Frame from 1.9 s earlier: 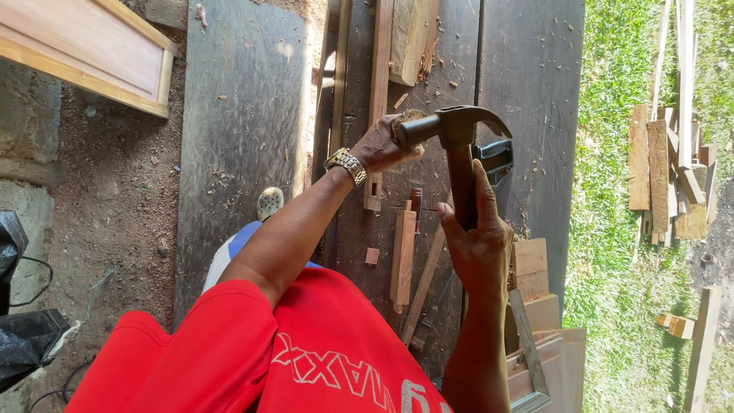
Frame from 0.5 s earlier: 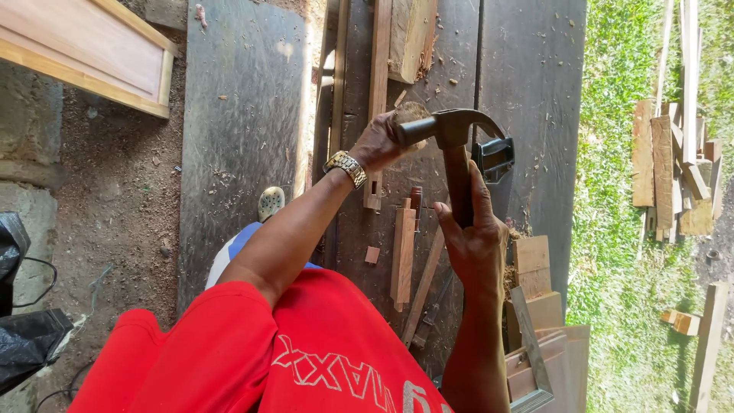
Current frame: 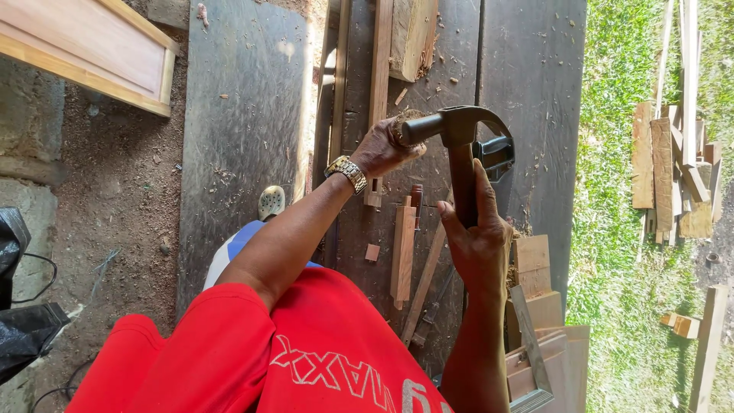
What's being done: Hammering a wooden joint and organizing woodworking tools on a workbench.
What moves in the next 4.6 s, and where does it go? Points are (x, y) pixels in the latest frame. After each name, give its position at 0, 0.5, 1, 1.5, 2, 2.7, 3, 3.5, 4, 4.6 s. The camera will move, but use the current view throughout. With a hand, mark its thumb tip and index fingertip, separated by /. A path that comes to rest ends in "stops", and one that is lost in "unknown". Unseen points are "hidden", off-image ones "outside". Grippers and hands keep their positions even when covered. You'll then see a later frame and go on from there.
claw hammer: (460, 155) (460, 151) (483, 143) (454, 145) (467, 149) (517, 172) (475, 258) (409, 313) (424, 316) outside
wide chisel with frayed wooden handle: (401, 131) (402, 135) (403, 140) (397, 144) (394, 144) (403, 159) (407, 166) (414, 189) (408, 178) (388, 151)
left hand: (424, 152)/(413, 136) (425, 155)/(419, 139) (425, 158)/(419, 143) (421, 159)/(415, 143) (422, 160)/(415, 140) (418, 166)/(409, 163) (422, 190)/(429, 166) (425, 206)/(442, 189) (424, 203)/(432, 186) (410, 179)/(415, 170)
right hand: (441, 205)/(479, 162) (442, 202)/(481, 159) (455, 198)/(505, 154) (443, 196)/(484, 157) (439, 200)/(479, 157) (434, 220)/(472, 179) (418, 284)/(431, 287) (365, 330)/(375, 339) (373, 326)/(387, 330) (411, 366)/(417, 366)

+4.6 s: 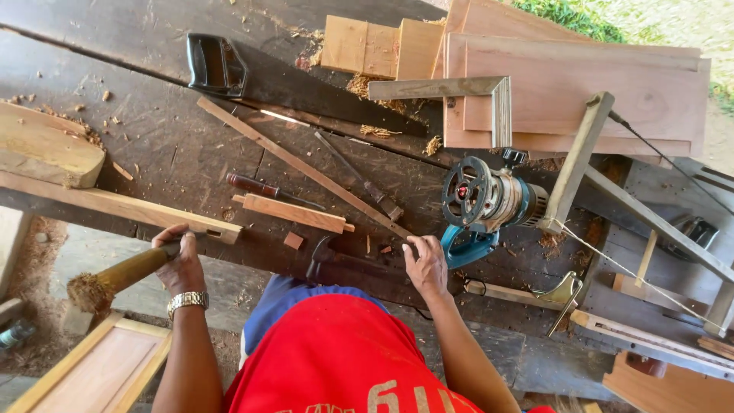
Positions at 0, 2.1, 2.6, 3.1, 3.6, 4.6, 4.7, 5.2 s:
wide chisel with frayed wooden handle: (143, 266) hidden (336, 227) (298, 226) (287, 192) (180, 99) (167, 86) (163, 87)
long thin wooden strip: (305, 168) (305, 168) (305, 168) (305, 168) (305, 168) (305, 168) (305, 168) (342, 159)
left hand: (190, 233)/(177, 229) (307, 271)/(306, 268) (355, 253)/(351, 242) (314, 244)/(300, 238) (285, 206)/(275, 194) (194, 120)/(173, 102) (191, 116)/(169, 95) (264, 158)/(264, 152)
right hand: (405, 246)/(409, 239) (439, 326)/(437, 324) (432, 341)/(429, 338) (466, 268)/(470, 264) (446, 217)/(455, 227) (421, 208)/(425, 196) (420, 208)/(424, 197) (415, 209)/(419, 195)

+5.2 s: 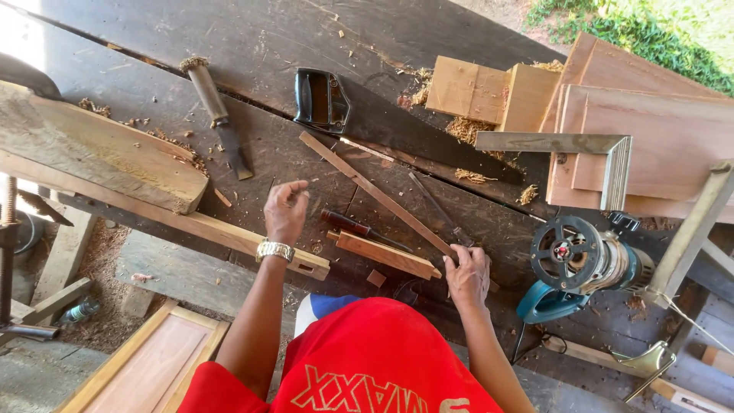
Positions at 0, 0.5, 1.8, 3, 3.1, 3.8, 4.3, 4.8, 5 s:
narrow chisel with dark red handle: (362, 231) (362, 231) (362, 231) (362, 231) (346, 223) (177, 268) (220, 367) (291, 393) (305, 384)
long thin wooden strip: (380, 196) (388, 195) (439, 128) stops
left hand: (303, 192)/(304, 185) (313, 194)/(314, 188) (320, 205)/(320, 198) (321, 218)/(335, 201) (321, 217)/(334, 201) (211, 213)/(199, 200) (248, 303)/(244, 310) (319, 352)/(311, 353) (331, 350)/(322, 349)
right hand: (446, 259)/(453, 245) (460, 265)/(466, 255) (472, 240)/(483, 230) (442, 314)/(453, 299) (439, 318)/(449, 299) (442, 317)/(451, 299) (441, 305)/(446, 283) (447, 320)/(456, 306) (472, 328)/(469, 299)

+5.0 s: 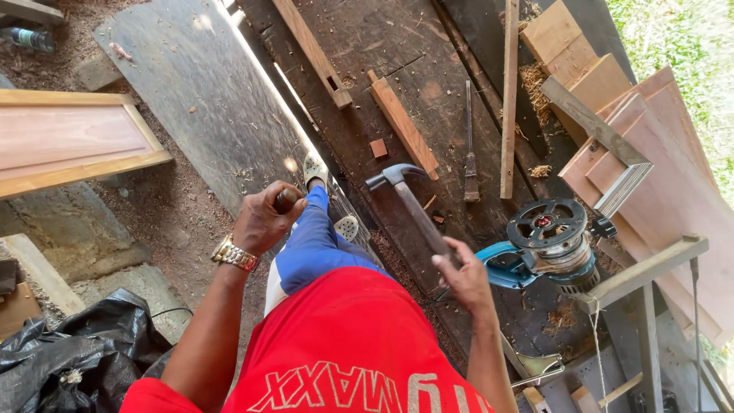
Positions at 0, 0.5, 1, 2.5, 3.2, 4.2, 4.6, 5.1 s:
claw hammer: (417, 212) (401, 187) (357, 180) (330, 189) (400, 215) (373, 199) (370, 190) (363, 193)
narrow chisel with dark red handle: (286, 200) (307, 215) (312, 216) (322, 181) (304, 226) hidden hidden hidden
left hand: (306, 202)/(295, 197) (317, 221)/(308, 215) (320, 221)/(317, 212) (336, 188)/(335, 175) (332, 176)/(330, 167) (308, 175)/(325, 172) (328, 172)/(343, 172) (321, 160)/(334, 163)
right hand: (435, 260)/(442, 239) (434, 178)/(435, 185) (364, 146)/(366, 168) (327, 203)/(347, 217) (323, 182)/(321, 193) (306, 134)/(318, 165) (296, 126)/(303, 154) (289, 123)/(295, 150)

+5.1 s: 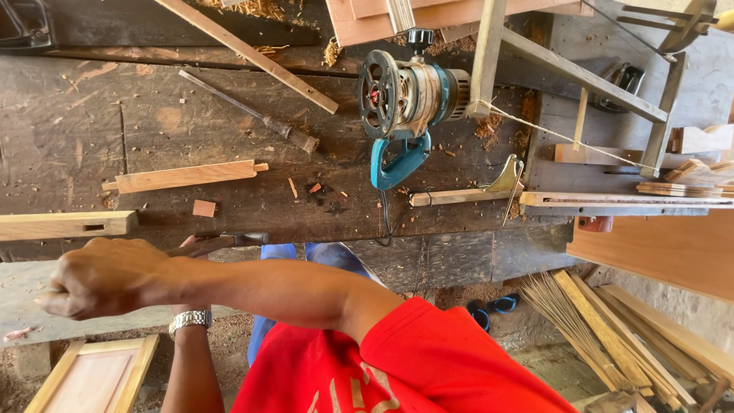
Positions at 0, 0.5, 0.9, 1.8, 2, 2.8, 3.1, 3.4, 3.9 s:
claw hammer: (209, 244) hidden hidden (356, 265) (380, 255) (409, 259) stops
narrow chisel with dark red handle: hidden hidden (220, 280) (251, 257) (256, 253) (312, 252) (331, 265) (323, 283) (260, 298)
metal router guide with wooden fence: (479, 193) (479, 193) (479, 193) (479, 193) (479, 193) (495, 208) (505, 286) (496, 335) outside
left hand: (176, 247)/(195, 230) (178, 243)/(187, 238) (199, 249)/(204, 249) (272, 268)/(272, 262) (281, 262)/(278, 259) (334, 254)/(332, 245) (347, 272)/(344, 266) (339, 295)/(337, 290) (274, 312)/(275, 305)
right hand: (50, 305)/(99, 301) (172, 293)/(197, 285) (147, 289)/(181, 288) (470, 232)/(445, 245) (464, 242)/(443, 249) (463, 210)/(464, 211) (467, 308)/(466, 294) (455, 338)/(453, 332) outside

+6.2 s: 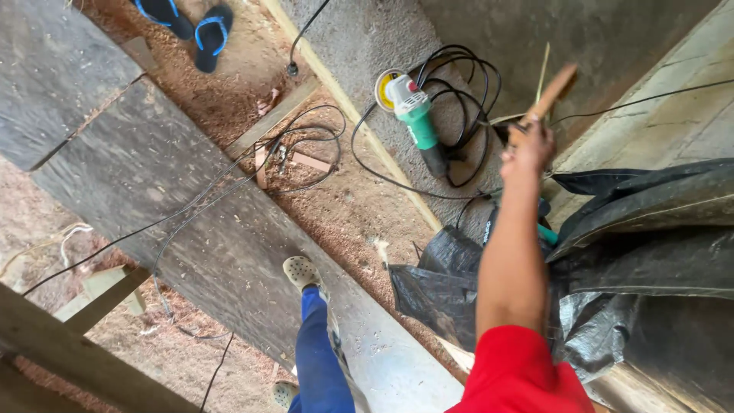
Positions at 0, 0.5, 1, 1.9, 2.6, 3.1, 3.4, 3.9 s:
metal router guide with wooden fence: (539, 109) (512, 114) hidden hidden hidden hidden hidden hidden
right hand: (538, 116)/(533, 118) (593, 138)/(593, 144) (435, 219)/(434, 212) (228, 264)/(223, 259) outside (20, 393)/outside (20, 368)/outside outside

